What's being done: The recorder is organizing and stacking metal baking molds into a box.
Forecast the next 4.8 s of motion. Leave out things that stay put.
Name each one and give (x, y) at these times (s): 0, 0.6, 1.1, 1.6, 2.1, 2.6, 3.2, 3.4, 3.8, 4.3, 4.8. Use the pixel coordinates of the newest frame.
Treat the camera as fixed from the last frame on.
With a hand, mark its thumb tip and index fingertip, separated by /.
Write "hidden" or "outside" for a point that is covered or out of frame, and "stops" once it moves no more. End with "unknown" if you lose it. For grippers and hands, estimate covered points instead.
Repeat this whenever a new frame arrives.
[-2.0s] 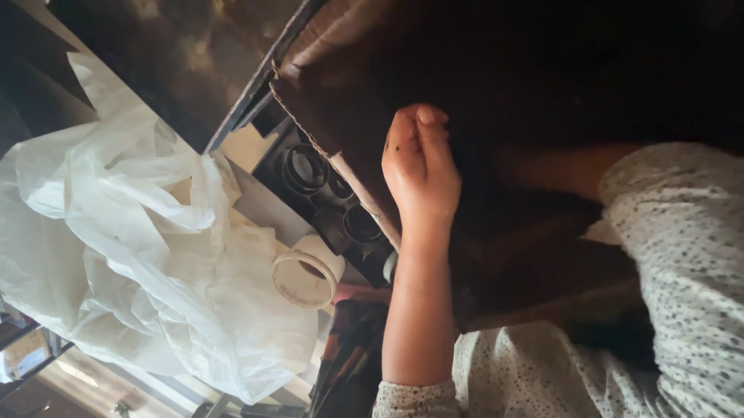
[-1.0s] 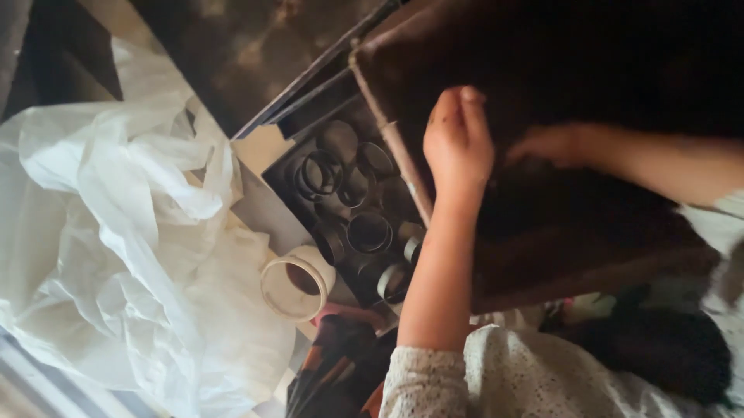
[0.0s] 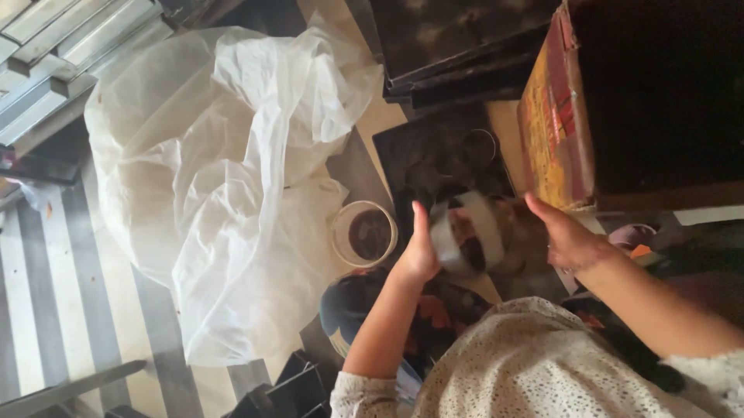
bunch of grey metal ring molds: (477, 232) (474, 220) (483, 225) (476, 199) (501, 235) (490, 220) (493, 236) (483, 212) (476, 217) (445, 208) (433, 209)
left hand: (414, 211)/(474, 211) (427, 204)/(480, 212) (436, 209)/(478, 211) (485, 223)/(483, 215) (437, 223)/(468, 229) (428, 198)/(452, 207) (427, 198)/(478, 206) (423, 201)/(475, 210) (455, 220)/(479, 209) (486, 229)/(480, 205) (448, 213)/(449, 193)
right hand: (537, 199)/(487, 208) (540, 204)/(487, 208) (542, 198)/(495, 200) (488, 227)/(482, 213) (571, 195)/(504, 206) (582, 182)/(499, 196) (574, 190)/(501, 206) (574, 183)/(505, 187) (545, 186)/(491, 203) (466, 206)/(465, 191) (487, 234)/(486, 226)

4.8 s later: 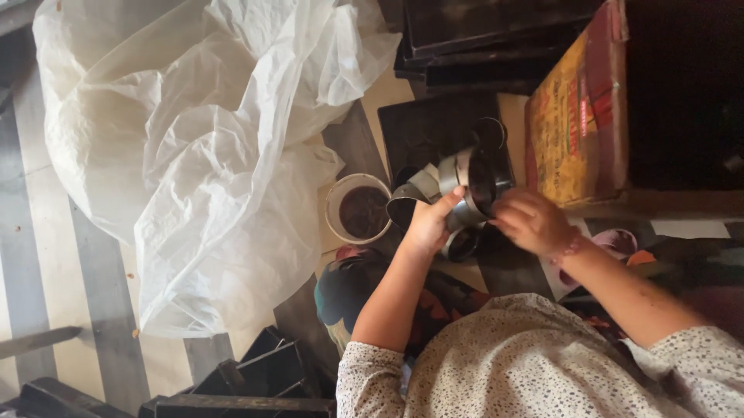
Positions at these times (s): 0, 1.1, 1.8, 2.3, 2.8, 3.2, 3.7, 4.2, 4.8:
bunch of grey metal ring molds: (448, 192) (442, 202) (441, 193) (431, 198) (442, 199) (451, 202) (443, 201) (437, 201) (438, 189)
bunch of brownish metal ring molds: hidden hidden hidden hidden hidden hidden (505, 230) (502, 214) (521, 191)
left hand: (464, 197)/(465, 178) (470, 207)/(465, 189) (465, 196)/(466, 188) (469, 200)/(461, 182) (474, 204)/(468, 185) (460, 187)/(465, 187) (467, 190)/(463, 185) (463, 193)/(456, 188) (446, 177)/(452, 179)
right hand: (494, 224)/(495, 216) (475, 239)/(488, 245) (474, 229)/(482, 228) (480, 233)/(483, 226) (474, 247)/(483, 243) (480, 235)/(485, 212) (470, 248)/(474, 236) (469, 244)/(470, 230) (484, 215)/(482, 207)

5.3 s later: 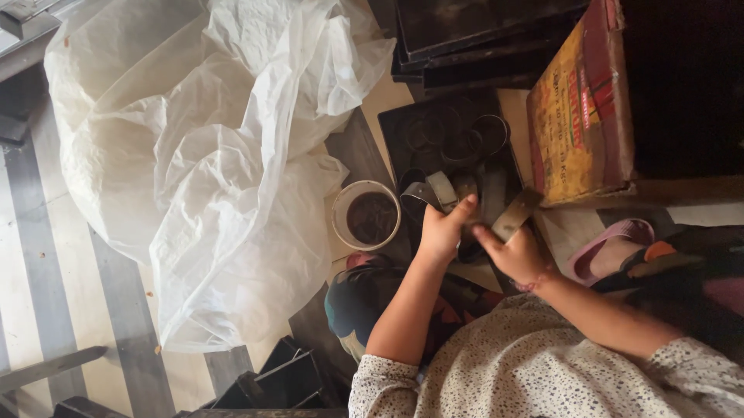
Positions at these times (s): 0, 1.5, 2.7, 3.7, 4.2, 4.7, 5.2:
bunch of grey metal ring molds: (439, 194) (442, 212) (431, 217) (365, 139) (357, 140) (417, 136) (429, 160)
bunch of brownish metal ring molds: (509, 209) (513, 225) (498, 229) (460, 159) (433, 166) hidden hidden
left hand: (472, 199)/(473, 194) (446, 196)/(455, 197) (442, 196)/(451, 195) (371, 145)/(367, 133) (365, 143)/(363, 132) (400, 133)/(403, 135) (440, 163)/(437, 161)
right hand: (477, 234)/(481, 222) (475, 251)/(477, 228) (462, 255)/(463, 231) (458, 188)/(469, 189) (455, 187)/(453, 174) (420, 179)/(429, 170) (449, 208)/(452, 198)

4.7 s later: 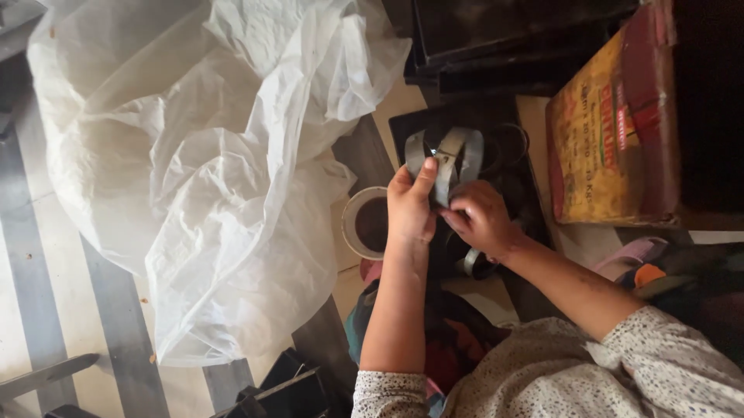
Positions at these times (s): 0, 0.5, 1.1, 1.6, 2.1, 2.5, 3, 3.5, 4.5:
bunch of grey metal ring molds: (444, 160) (473, 224) (498, 258) (498, 244) (518, 258) (525, 255) (516, 267) (523, 288) (477, 210)
left hand: (427, 157)/(429, 157) (468, 191)/(464, 188) (462, 190)/(464, 195) (479, 202)/(481, 206) (446, 190)/(462, 208) (466, 197)/(473, 214) (479, 208)/(483, 212) (473, 203)/(478, 215) (415, 197)/(400, 190)
right hand: (444, 205)/(455, 196) (474, 237)/(478, 227) (477, 260)/(483, 251) (476, 248)/(480, 246) (491, 245)/(487, 237) (479, 251)/(481, 242) (476, 261)/(473, 254) (481, 255)/(479, 243) (486, 238)/(484, 220)

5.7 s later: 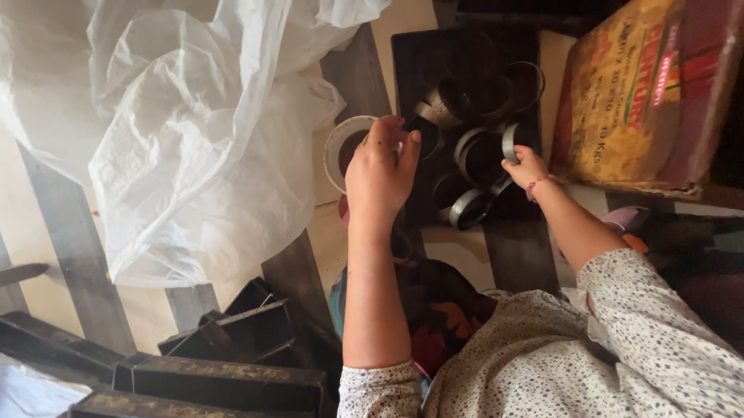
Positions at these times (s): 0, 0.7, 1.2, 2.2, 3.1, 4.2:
left hand: (415, 133)/(399, 122) (363, 126)/(364, 116) (338, 149)/(362, 135) (679, 223)/(647, 140) (702, 99)/(690, 100) (706, 105)/(699, 107)
right hand: (502, 160)/(518, 144) (447, 161)/(442, 154) (363, 186)/(360, 184) (680, 217)/(636, 136) outside (614, 178)/(617, 181)

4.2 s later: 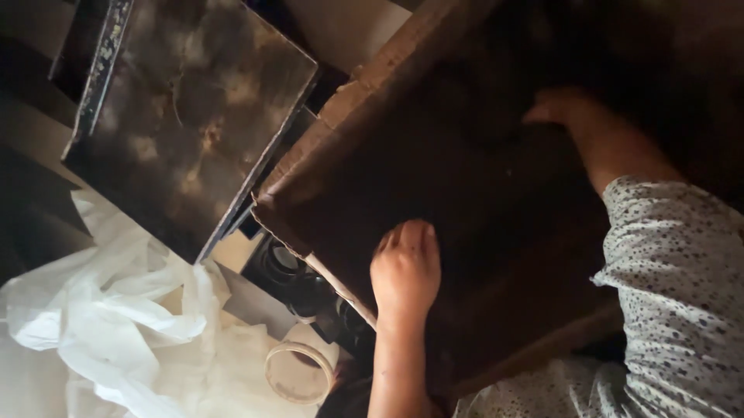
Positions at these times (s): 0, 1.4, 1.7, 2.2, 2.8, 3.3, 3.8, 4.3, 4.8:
bunch of dark metal ring molds: hidden outside outside (377, 404) (392, 360) (389, 403) outside outside outside
left hand: (427, 227)/(425, 230) outside outside outside/(390, 412) (385, 384)/(387, 359) (348, 417)/(387, 371) outside outside/(386, 397) outside/(400, 389)
right hand: (515, 135)/(526, 122) outside outside (414, 401)/(408, 388) (420, 349)/(421, 332) (455, 415)/(404, 384) outside/(390, 398) outside/(411, 379) outside

